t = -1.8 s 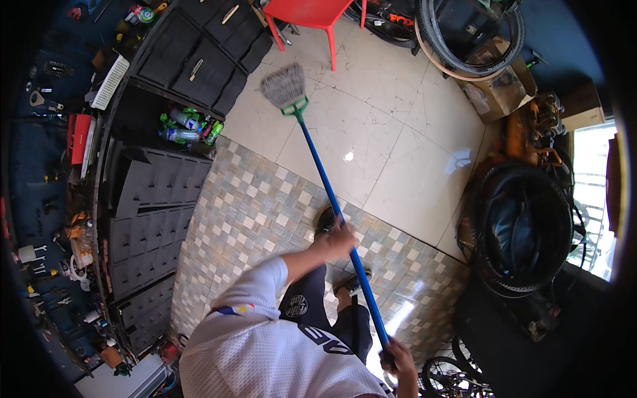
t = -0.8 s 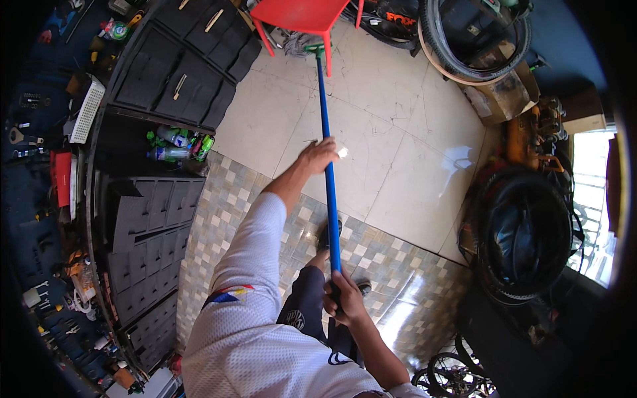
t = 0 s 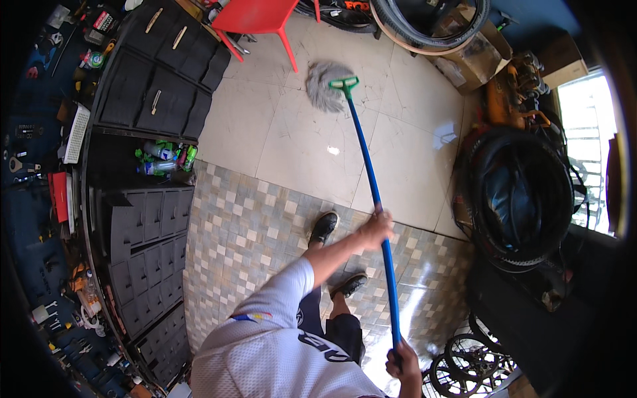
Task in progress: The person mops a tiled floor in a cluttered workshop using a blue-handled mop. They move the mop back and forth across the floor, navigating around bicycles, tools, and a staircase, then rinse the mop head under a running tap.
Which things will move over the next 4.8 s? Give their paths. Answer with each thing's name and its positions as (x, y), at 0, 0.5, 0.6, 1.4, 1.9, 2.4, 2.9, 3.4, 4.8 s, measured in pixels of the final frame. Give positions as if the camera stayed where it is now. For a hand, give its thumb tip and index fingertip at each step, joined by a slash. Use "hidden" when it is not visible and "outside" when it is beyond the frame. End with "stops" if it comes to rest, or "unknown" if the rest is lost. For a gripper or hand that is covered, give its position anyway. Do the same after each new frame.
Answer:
blue-handled string mop: (372, 179) (350, 167) (356, 196) (383, 335) (261, 322) (367, 360) (452, 369) (410, 381) outside
left hand: (381, 242)/(384, 240) (356, 207)/(357, 201) (363, 247)/(364, 239) (410, 377)/(408, 373) (269, 293)/(269, 289) (358, 339)/(360, 332) (441, 391)/(442, 389) (417, 393)/(416, 391) outside
right hand: (399, 345)/(394, 337) (386, 310)/(380, 301) (391, 345)/(386, 336) unknown

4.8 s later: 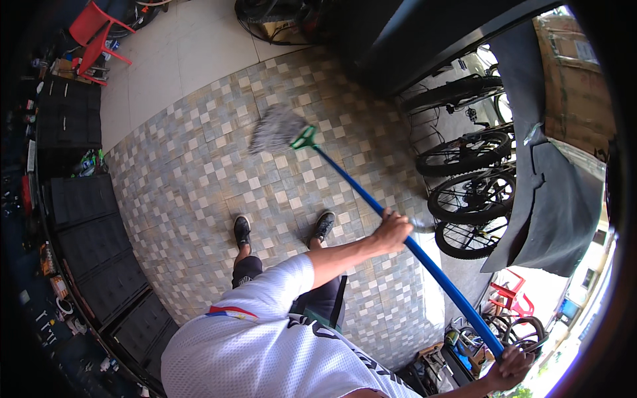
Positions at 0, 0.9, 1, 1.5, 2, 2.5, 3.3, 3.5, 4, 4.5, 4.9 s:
blue-handled string mop: (375, 206) (223, 261) (183, 262) (152, 272) (305, 278) (460, 263) (220, 327) (173, 341) (198, 337) (396, 322) (463, 297)
left hand: (399, 240)/(402, 237) (276, 265)/(270, 263) (228, 255)/(223, 255) (166, 269)/(154, 255) (321, 266)/(316, 264) (473, 286)/(468, 283) (251, 302)/(247, 304) (209, 314)/(189, 309) (216, 307)/(192, 301) (404, 315)/(402, 313) (469, 315)/(468, 313)
right hand: (530, 365)/(519, 367) outside (337, 397)/(347, 389) (168, 297)/(175, 301) (465, 339)/(458, 338) (519, 381)/(514, 379) outside (222, 357)/(232, 357) (250, 349)/(263, 350) (493, 383)/(488, 384) (475, 372)/(470, 374)

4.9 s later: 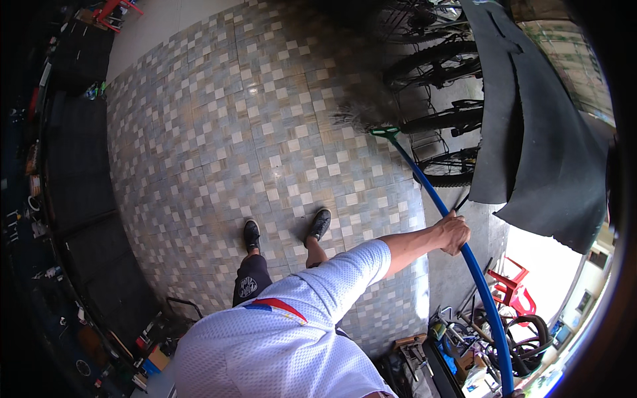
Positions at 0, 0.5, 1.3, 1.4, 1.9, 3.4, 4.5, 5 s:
blue-handled string mop: (437, 200) (289, 217) (102, 240) (113, 239) (284, 262) (132, 299) (363, 302) (274, 294)
left hand: (455, 249)/(451, 245) (339, 248)/(337, 246) (172, 274)/(155, 266) (170, 260)/(150, 252) (322, 267)/(320, 263) (168, 278)/(154, 272) (404, 343)/(400, 340) (330, 330)/(327, 328)
right hand: (466, 350)/(456, 353) (467, 375)/(460, 372) (122, 235)/(131, 236) (145, 239)/(154, 244) (461, 364)/(454, 369) (173, 326)/(183, 327) unknown

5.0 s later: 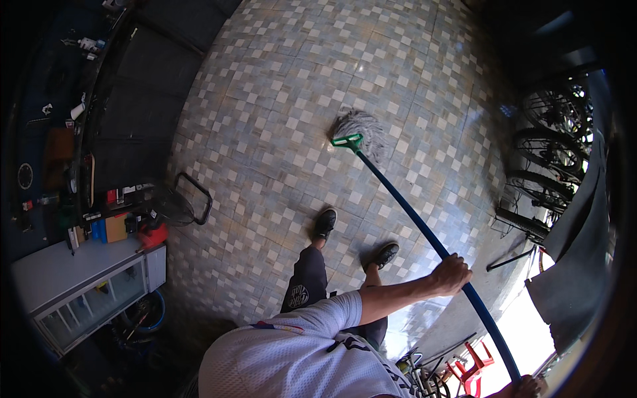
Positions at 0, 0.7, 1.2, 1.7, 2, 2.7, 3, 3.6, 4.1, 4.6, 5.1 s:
blue-handled string mop: (418, 222) (223, 126) (433, 274) (486, 330) (493, 326) (468, 360) (452, 363) (356, 308) (195, 201) (311, 270) (437, 354)
left hand: (459, 283)/(458, 280) (238, 180)/(224, 151) (415, 270)/(434, 259) (461, 344)/(465, 342) (468, 331)/(472, 328) (439, 376)/(442, 374) (426, 386)/(429, 383) (373, 301)/(369, 300) (254, 267)/(238, 248) (296, 244)/(286, 216) (424, 364)/(432, 360)

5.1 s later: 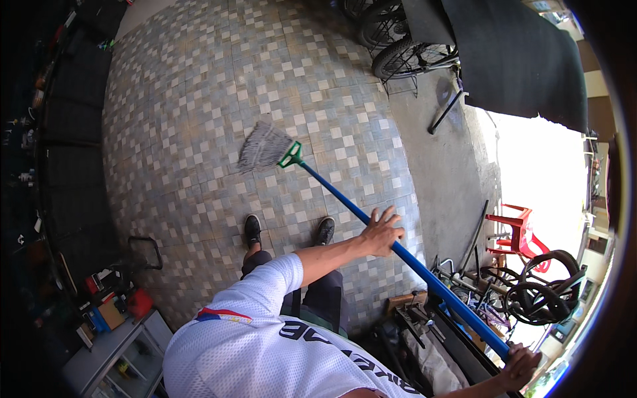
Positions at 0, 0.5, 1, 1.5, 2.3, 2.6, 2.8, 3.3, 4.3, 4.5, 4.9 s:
blue-handled string mop: (362, 216) (428, 217) (209, 233) (101, 253) (266, 278) (387, 290) (413, 286) (299, 295) (211, 317) (270, 336) (355, 338)
left hand: (391, 249)/(398, 239) (449, 259)/(448, 253) (266, 246)/(260, 243) (150, 259)/(137, 256) (297, 274)/(300, 266) (401, 300)/(406, 296) (427, 303)/(428, 298) (333, 328)/(330, 326) (242, 306)/(238, 301) (306, 337)/(304, 332) (377, 339)/(379, 335)
right hand: (533, 377)/(530, 369) (482, 341)/(477, 338) (367, 396)/(372, 382) (126, 252)/(132, 253) (426, 383)/(429, 382) outside outside unknown

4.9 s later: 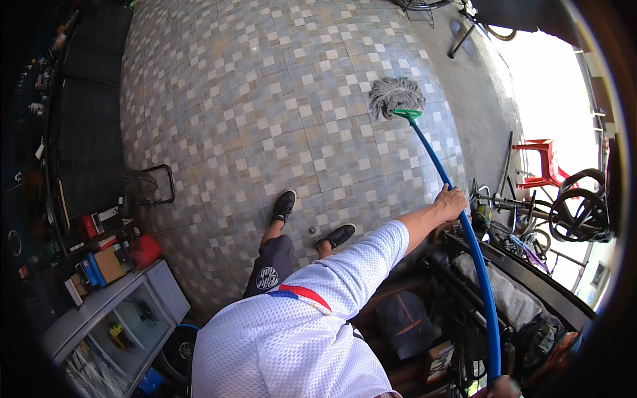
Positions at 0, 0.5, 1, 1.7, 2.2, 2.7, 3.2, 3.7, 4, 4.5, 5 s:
blue-handled string mop: (445, 179) (248, 185) (207, 196) (433, 216) (479, 175) (476, 267) (478, 190) (445, 207) (396, 311) (384, 325) (352, 229)
left hand: (456, 215)/(457, 209) (314, 204)/(309, 202) (243, 200)/(239, 199) (400, 218)/(406, 216) (441, 179)/(443, 178) (435, 291)/(437, 291) (430, 215)/(433, 211) (400, 195)/(402, 194) (361, 312)/(365, 309) (350, 332)/(356, 329) (327, 204)/(331, 202)

